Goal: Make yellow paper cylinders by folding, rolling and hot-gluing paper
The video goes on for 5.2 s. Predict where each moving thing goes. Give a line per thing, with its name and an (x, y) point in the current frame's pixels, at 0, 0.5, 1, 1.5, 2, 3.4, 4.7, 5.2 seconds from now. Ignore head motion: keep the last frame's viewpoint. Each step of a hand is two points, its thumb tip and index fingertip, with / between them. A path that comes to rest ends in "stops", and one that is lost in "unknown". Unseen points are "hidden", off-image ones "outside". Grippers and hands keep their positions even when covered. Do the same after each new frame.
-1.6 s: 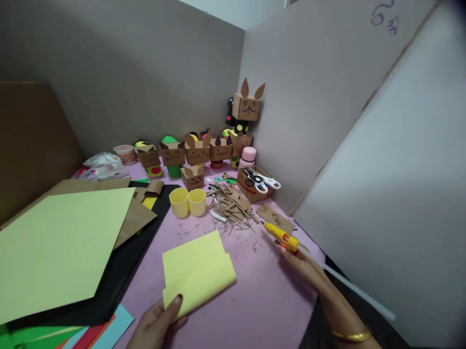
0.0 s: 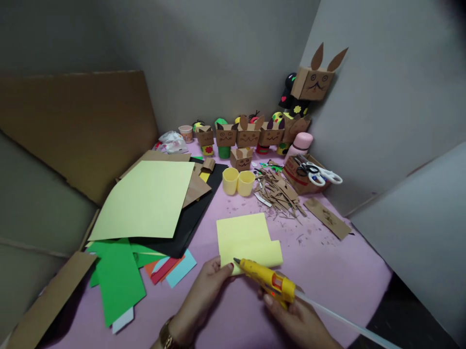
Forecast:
yellow hot glue gun: (269, 279) (265, 280) (257, 278) (257, 279) (256, 279) (256, 279) (261, 277) (263, 277)
right hand: (267, 297)/(256, 286) (261, 297)/(251, 290) (253, 295)/(244, 272) (254, 296)/(244, 273) (254, 297)/(244, 276) (253, 297)/(245, 281) (259, 294)/(255, 289) (261, 291)/(259, 290)

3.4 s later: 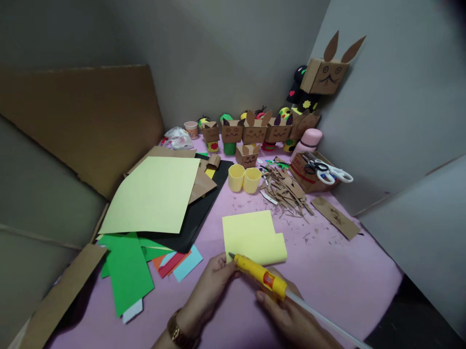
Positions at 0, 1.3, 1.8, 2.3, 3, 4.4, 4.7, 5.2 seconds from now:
yellow hot glue gun: (262, 275) (267, 274) (269, 274) (274, 273) (280, 271) (291, 269) (293, 270) (296, 269)
left hand: (245, 258)/(253, 258) (242, 259)/(249, 252) (241, 258)/(248, 250) (243, 258)/(249, 255) (244, 257)/(248, 250) (243, 255)/(248, 250) (244, 256)/(247, 246) (244, 255)/(247, 245)
right hand: (260, 293)/(251, 278) (265, 291)/(261, 286) (267, 288)/(265, 286) (271, 287)/(270, 289) (278, 286)/(278, 288) (288, 284)/(289, 288) (290, 282)/(287, 280) (293, 281)/(295, 287)

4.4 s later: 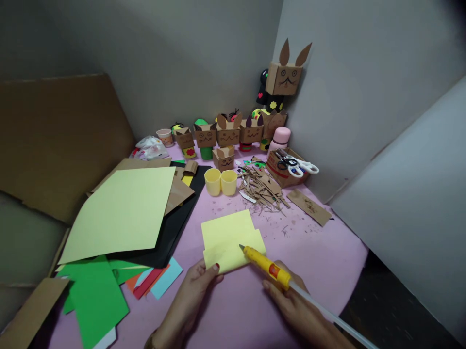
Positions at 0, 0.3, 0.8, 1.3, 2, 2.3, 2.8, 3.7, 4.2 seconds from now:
yellow hot glue gun: (269, 267) (272, 267) (275, 265) (277, 264) (283, 261) (284, 261) stops
right hand: (267, 281)/(268, 285) (269, 279)/(267, 277) (272, 278)/(274, 284) (273, 276)/(276, 283) (279, 272)/(277, 275) (280, 273)/(278, 275) (283, 274)/(281, 276) (285, 271)/(280, 268) (282, 271)/(281, 272)

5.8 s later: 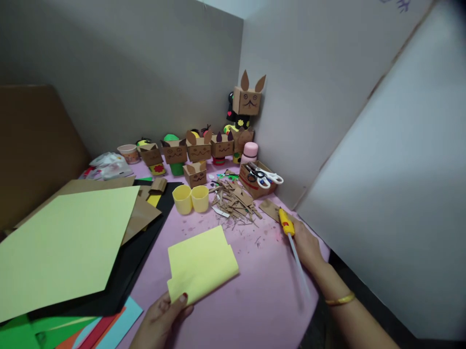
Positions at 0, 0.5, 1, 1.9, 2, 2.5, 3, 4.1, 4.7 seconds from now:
small folded yellow paper sheet: (202, 266) (204, 265) (202, 268) (205, 279) stops
yellow hot glue gun: (287, 223) (282, 230) (277, 238) stops
left hand: (191, 290)/(197, 282) (191, 291)/(199, 283) (189, 292)/(198, 287) (186, 296)/(190, 294) (186, 296)/(191, 293) (184, 297)/(192, 289) (184, 295)/(191, 286) (174, 284)/(187, 276) (189, 292)/(196, 278)
right hand: (290, 232)/(288, 221) (289, 242)/(284, 225) (233, 232)/(231, 229) (224, 239)/(224, 236) (227, 240)/(224, 235) (226, 249)/(224, 242) (226, 252)/(226, 244) (227, 254)/(225, 246) (230, 254)/(226, 244)

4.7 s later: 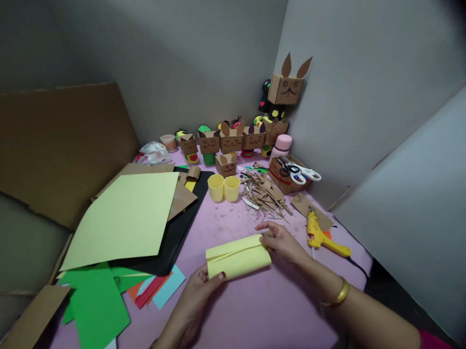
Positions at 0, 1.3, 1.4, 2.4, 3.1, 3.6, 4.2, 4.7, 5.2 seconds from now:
small folded yellow paper sheet: (238, 258) (237, 259) (237, 259) (237, 259) (237, 259) (237, 260) (234, 260) (236, 257) (227, 259)
left hand: (226, 268)/(230, 257) (224, 265)/(229, 259) (224, 265)/(229, 258) (209, 262)/(217, 254) (209, 262)/(216, 257) (209, 261)/(216, 254) (202, 253)/(209, 257) (211, 263)/(216, 263) (215, 266)/(217, 273)
right hand: (262, 241)/(257, 231) (260, 245)/(257, 233) (260, 246)/(257, 232) (259, 247)/(256, 233) (257, 245)/(259, 235) (258, 244)/(268, 253) (255, 246)/(264, 257) (259, 240)/(265, 249) (222, 257)/(217, 254)

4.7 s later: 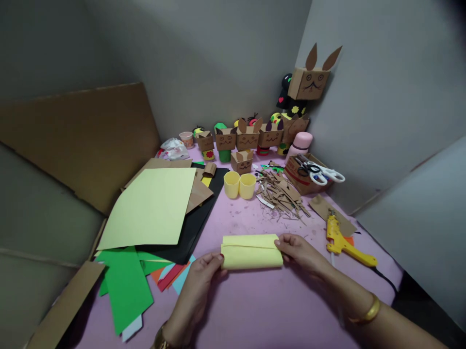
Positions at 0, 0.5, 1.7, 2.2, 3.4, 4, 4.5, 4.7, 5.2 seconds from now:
small folded yellow paper sheet: (251, 252) (242, 253) (252, 250) (253, 250) (249, 251) (247, 250) (241, 245) (244, 249) (244, 250)
left hand: (227, 256)/(231, 256) (231, 258)/(232, 266) (228, 261)/(231, 271) (228, 261)/(233, 269) (224, 253)/(228, 258) (225, 256)/(227, 256) (220, 253)/(221, 251) (222, 255)/(224, 252) (214, 255)/(221, 250)
right hand: (274, 238)/(280, 247) (238, 251)/(233, 247) (234, 257)/(233, 263) (236, 260)/(236, 266) (281, 233)/(279, 240) (272, 240)/(274, 251) (282, 230)/(274, 240) (267, 240)/(268, 251) (267, 244)/(267, 254)

